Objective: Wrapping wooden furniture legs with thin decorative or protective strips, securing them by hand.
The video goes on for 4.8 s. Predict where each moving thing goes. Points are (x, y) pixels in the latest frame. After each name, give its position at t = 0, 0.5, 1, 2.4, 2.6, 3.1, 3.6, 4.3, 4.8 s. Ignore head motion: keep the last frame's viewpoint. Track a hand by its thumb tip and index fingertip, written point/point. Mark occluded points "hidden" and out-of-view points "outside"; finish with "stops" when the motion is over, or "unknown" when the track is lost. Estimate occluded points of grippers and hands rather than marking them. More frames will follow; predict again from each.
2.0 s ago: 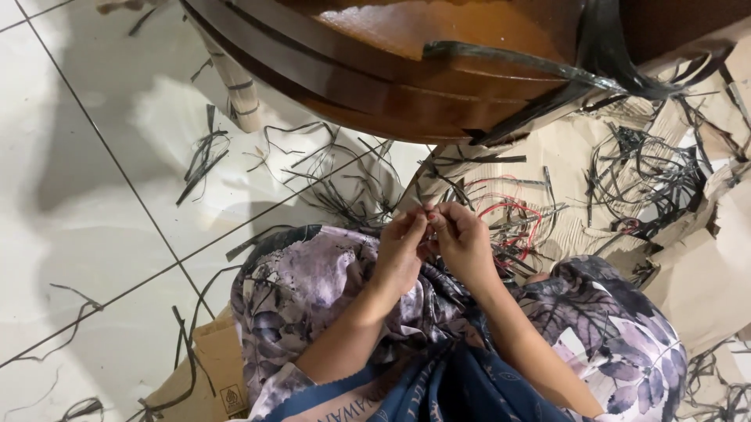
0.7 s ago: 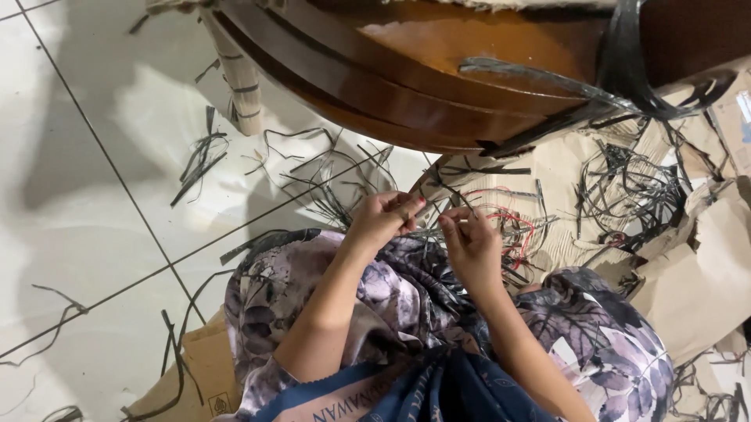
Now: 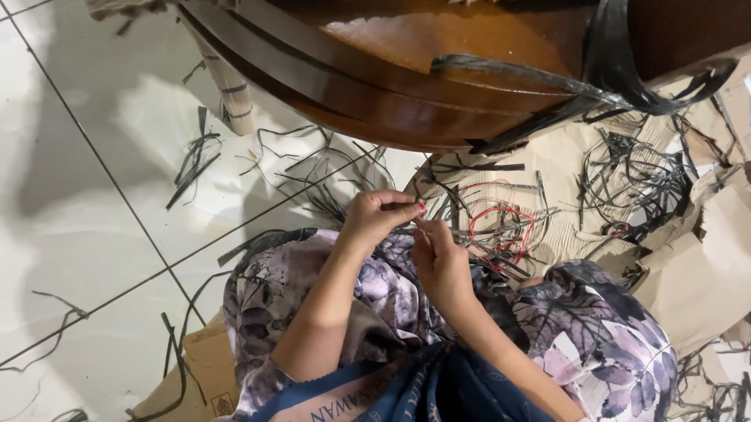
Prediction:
black plastic raffia strip: (419, 223) (422, 208) (418, 212) (425, 202) (421, 201) (419, 204) (456, 255) (463, 240) (487, 232)
left hand: (420, 205)/(415, 196) (416, 211)/(419, 200) (422, 201)/(417, 201) (420, 203)/(423, 199) (418, 200)/(416, 196) (399, 175)/(398, 177) (422, 263)/(413, 265) (461, 235)/(459, 216) (486, 260)/(485, 246)
right hand: (418, 239)/(417, 228) (417, 218)/(424, 212) (420, 208)/(424, 210) (422, 207)/(439, 194) (419, 205)/(437, 197) (433, 224)/(432, 223) (498, 267)/(501, 253) (465, 260)/(466, 255) (486, 210)/(482, 216)

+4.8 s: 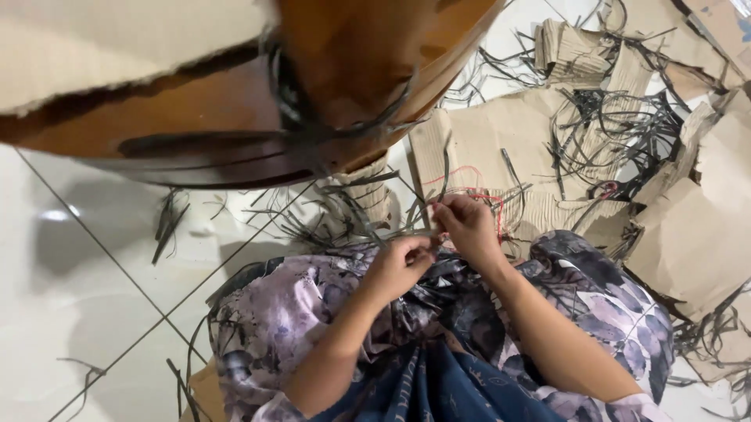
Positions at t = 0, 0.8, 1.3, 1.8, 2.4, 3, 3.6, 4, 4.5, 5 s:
black plastic raffia strip: (437, 230) (381, 197) (378, 219) (379, 236) (371, 234) (365, 232) (363, 231) (362, 234) (363, 230) (351, 229)
left hand: (437, 258)/(437, 244) (340, 218)/(345, 217) (350, 232)/(346, 228) (374, 229)/(367, 225) (371, 233)/(368, 231) (362, 225)/(363, 230) (358, 230)/(360, 234) (348, 232)/(341, 204) (359, 237)/(350, 225) (331, 205)/(340, 217)
right hand: (432, 207)/(431, 214) (414, 189)/(416, 195) (403, 206)/(401, 204) (383, 249)/(386, 249) (360, 243)/(372, 232) (366, 228)/(369, 225) (370, 228)/(374, 232) (378, 234)/(379, 235) (372, 230)/(373, 230) (359, 236)/(368, 227)

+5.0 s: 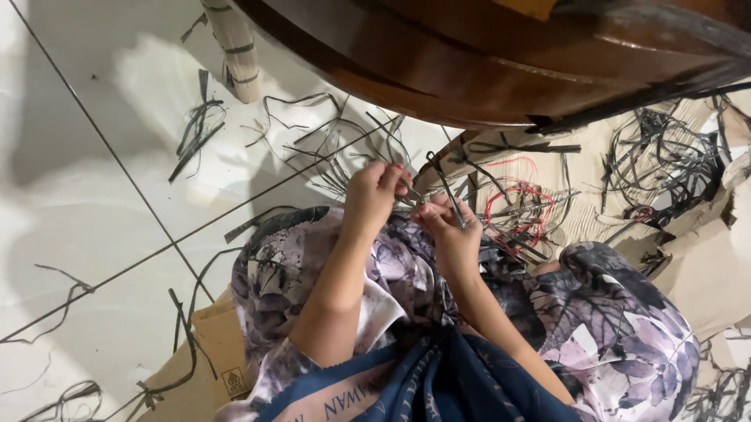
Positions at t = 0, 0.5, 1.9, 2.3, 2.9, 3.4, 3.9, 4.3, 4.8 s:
black plastic raffia strip: (414, 197) (423, 195) (431, 202) (422, 194) (419, 190) (421, 187) (423, 186) (421, 191) (429, 205)
left hand: (402, 166)/(405, 181) (379, 143)/(394, 153) (421, 198)/(418, 186) (423, 197)/(418, 190) (421, 194)/(415, 189) (417, 192)/(414, 181) (425, 188)/(416, 185) (419, 181)/(414, 180) (422, 172)/(420, 170)
right hand: (421, 206)/(430, 199) (465, 229)/(450, 210) (433, 208)/(441, 209) (420, 196)/(423, 199) (425, 188)/(424, 192) (426, 192)/(440, 189) (419, 193)/(436, 193) (415, 199)/(427, 195) (439, 223)/(435, 232)

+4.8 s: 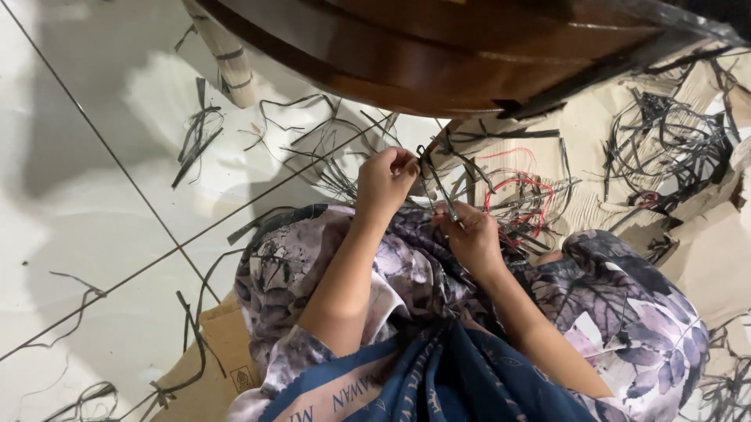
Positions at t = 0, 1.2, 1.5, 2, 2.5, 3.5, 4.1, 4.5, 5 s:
black plastic raffia strip: (427, 197) (441, 207) (455, 217) (444, 213) (493, 165) (431, 180) (438, 211) stops
left hand: (419, 165)/(417, 163) (423, 223)/(419, 222) (423, 227)/(421, 225) (422, 231)/(421, 225) (418, 211)/(414, 203) (381, 202)/(383, 203) (422, 203)/(431, 206) (424, 205)/(432, 210) (426, 212)/(435, 210)
right hand: (438, 215)/(435, 224) (462, 203)/(464, 202) (494, 206)/(491, 202) (464, 213)/(468, 207) (509, 179)/(506, 176) (453, 173)/(449, 173) (446, 222)/(439, 207) (436, 222)/(432, 214) (447, 218)/(441, 207)

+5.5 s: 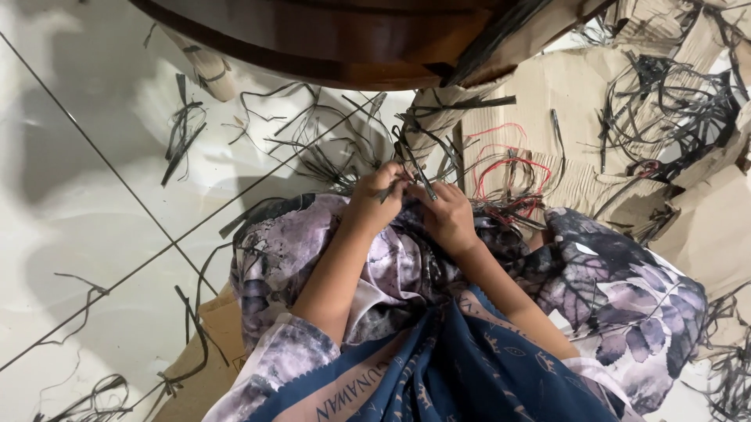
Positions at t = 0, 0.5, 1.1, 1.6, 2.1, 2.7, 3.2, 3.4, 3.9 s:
left hand: (405, 187)/(405, 176) (393, 171)/(386, 162) (375, 157)/(383, 167) (360, 151)/(367, 158) (403, 179)/(397, 188) (401, 179)/(399, 174) (401, 178)/(397, 176) stops
right hand: (424, 198)/(411, 192) (420, 198)/(408, 192) (416, 198)/(412, 188) (439, 181)/(436, 175) (406, 209)/(408, 207) (414, 190)/(411, 186) (403, 192)/(402, 190) (401, 180)/(396, 177) (394, 175)/(398, 178)

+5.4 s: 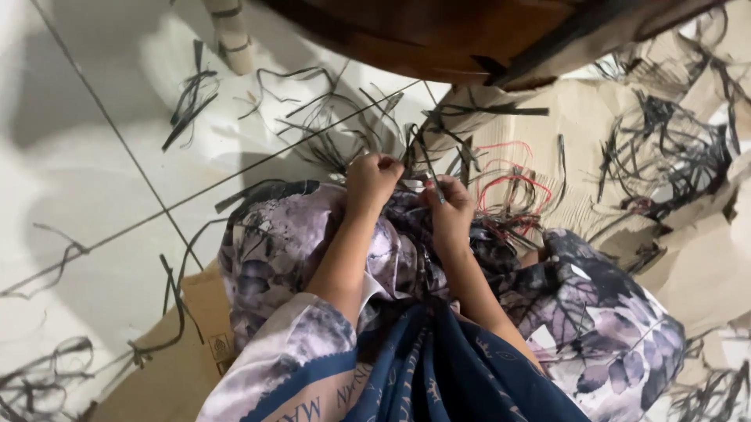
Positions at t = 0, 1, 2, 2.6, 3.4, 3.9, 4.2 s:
black plastic raffia strip: (414, 178) (420, 213) (436, 197) (459, 196) (491, 162) (595, 216) (672, 225)
left hand: (399, 161)/(395, 163) (414, 227)/(414, 225) (438, 270)/(426, 275) (435, 250)/(433, 223) (431, 238)/(427, 244) (441, 250)/(437, 242) (476, 239)/(475, 220)
right hand: (429, 181)/(429, 182) (409, 239)/(414, 236) (425, 209)/(434, 194) (442, 201)/(462, 187) (478, 177)/(494, 173) (641, 179)/(603, 180) (698, 195)/(662, 196)

